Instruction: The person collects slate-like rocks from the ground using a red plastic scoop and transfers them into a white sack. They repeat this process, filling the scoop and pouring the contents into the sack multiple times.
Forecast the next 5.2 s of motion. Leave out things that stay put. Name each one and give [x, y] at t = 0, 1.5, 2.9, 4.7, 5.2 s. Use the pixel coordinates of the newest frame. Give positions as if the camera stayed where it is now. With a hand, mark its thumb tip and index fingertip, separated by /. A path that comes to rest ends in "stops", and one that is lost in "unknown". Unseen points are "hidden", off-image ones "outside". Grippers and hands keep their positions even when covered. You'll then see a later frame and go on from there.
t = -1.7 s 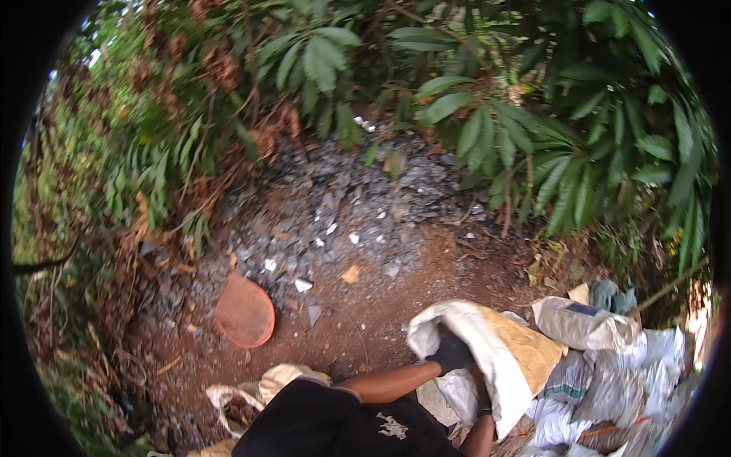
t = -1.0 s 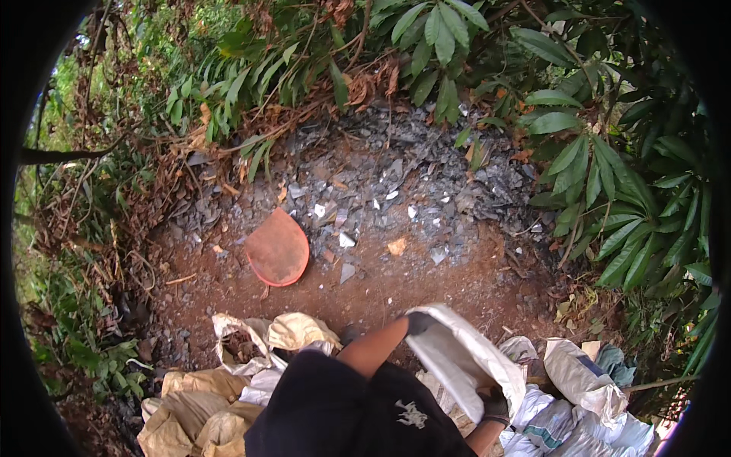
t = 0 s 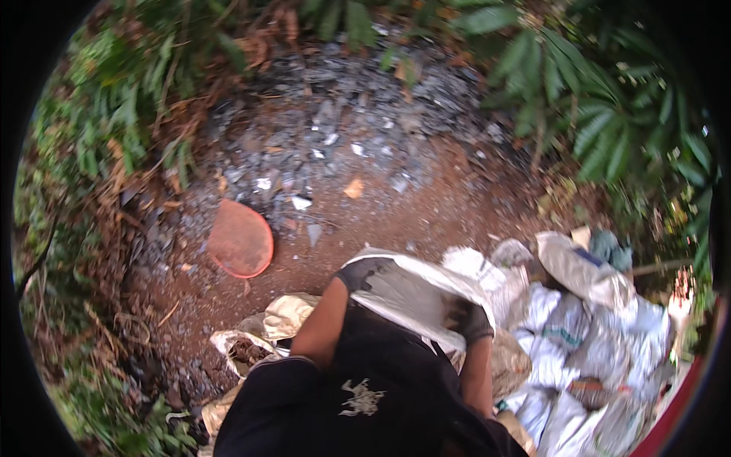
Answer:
white and tan woven sack: [413, 297] [415, 279] [435, 254] [405, 236] [405, 236]
long thin twig: hidden hidden [366, 260] [367, 249] [321, 238]
left hand: [384, 274]/[391, 263] [423, 246]/[426, 233] [235, 322]/[232, 325] [304, 239]/[308, 237] [296, 260]/[297, 255]
right hand: [468, 294]/[457, 299] [410, 337]/[403, 335] [458, 255]/[455, 254] [473, 303]/[473, 302] [479, 321]/[483, 321]

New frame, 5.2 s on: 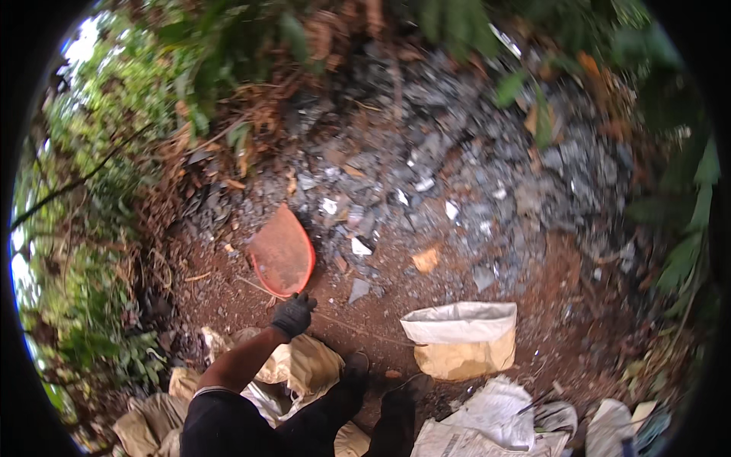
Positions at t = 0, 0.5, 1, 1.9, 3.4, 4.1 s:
red plastic scoop: [282, 254] [282, 254] [282, 254] [282, 254] [282, 252] [260, 282]
hooked metal hand rake: [535, 403] hidden hidden [415, 316] hidden [314, 246]
long thin twig: [320, 315] [79, 321] hidden hidden hidden hidden
left hand: [304, 310]/[310, 305] [114, 333]/[105, 319] [220, 405]/[203, 391] [184, 274]/[192, 265] [278, 291]/[285, 295] [220, 282]/[227, 278]
right hand: outside [483, 400]/[485, 398] [458, 389]/[460, 395] [397, 339]/[398, 345] [340, 308]/[338, 314] [301, 271]/[302, 275]

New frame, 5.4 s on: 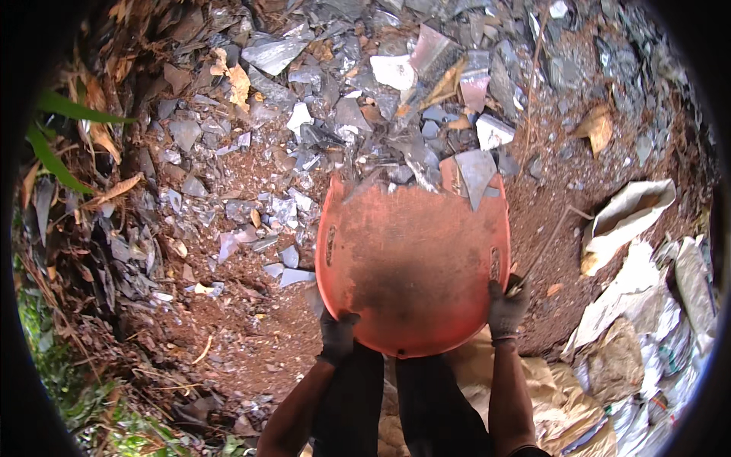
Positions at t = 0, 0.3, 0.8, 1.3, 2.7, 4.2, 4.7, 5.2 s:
red plastic scoop: [413, 265] [393, 243] [412, 245] stops
hooked metal hand rake: [546, 246] [519, 223] [543, 170] [455, 33] [454, 141] [446, 74] [433, 196] outside
grey slate-like shards: [428, 120] [428, 120] [428, 120] [428, 120] [475, 70] [430, 79] [422, 165] [453, 70]
left hand: [348, 313]/[344, 300] [325, 272]/[321, 257] [326, 261]/[288, 235] [402, 78]/[350, 37] [498, 69]/[469, 23] [421, 104]/[380, 55] [407, 224]/[401, 186] [467, 358]/[468, 322]
right hand: [490, 284]/[501, 285] [477, 261]/[488, 264] [548, 216]/[561, 196] [440, 88]/[452, 97] [417, 202]/[433, 204] [422, 139]/[437, 137] [415, 270]/[427, 262] outside/[564, 1]

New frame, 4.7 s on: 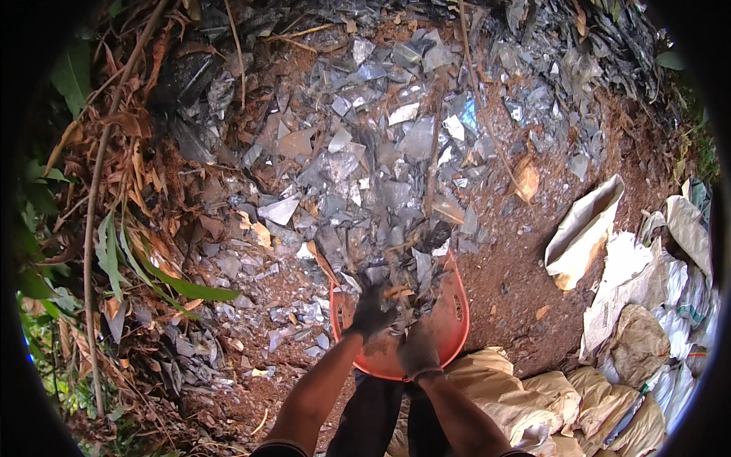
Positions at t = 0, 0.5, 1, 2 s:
red plastic scoop: [400, 320] [398, 320] [396, 319] [390, 331]
hooked metal hand rake: [404, 286] [460, 49] [430, 102] [387, 91]
grey slate-like shards: [388, 272] [370, 246] stops
left hand: [393, 307]/[384, 283] [452, 385]/[446, 361] [471, 364]/[465, 334] [467, 367]/[459, 341]
right hand: [403, 336]/[411, 329] [446, 96]/[457, 99] [433, 145]/[442, 143] [377, 144]/[381, 148]

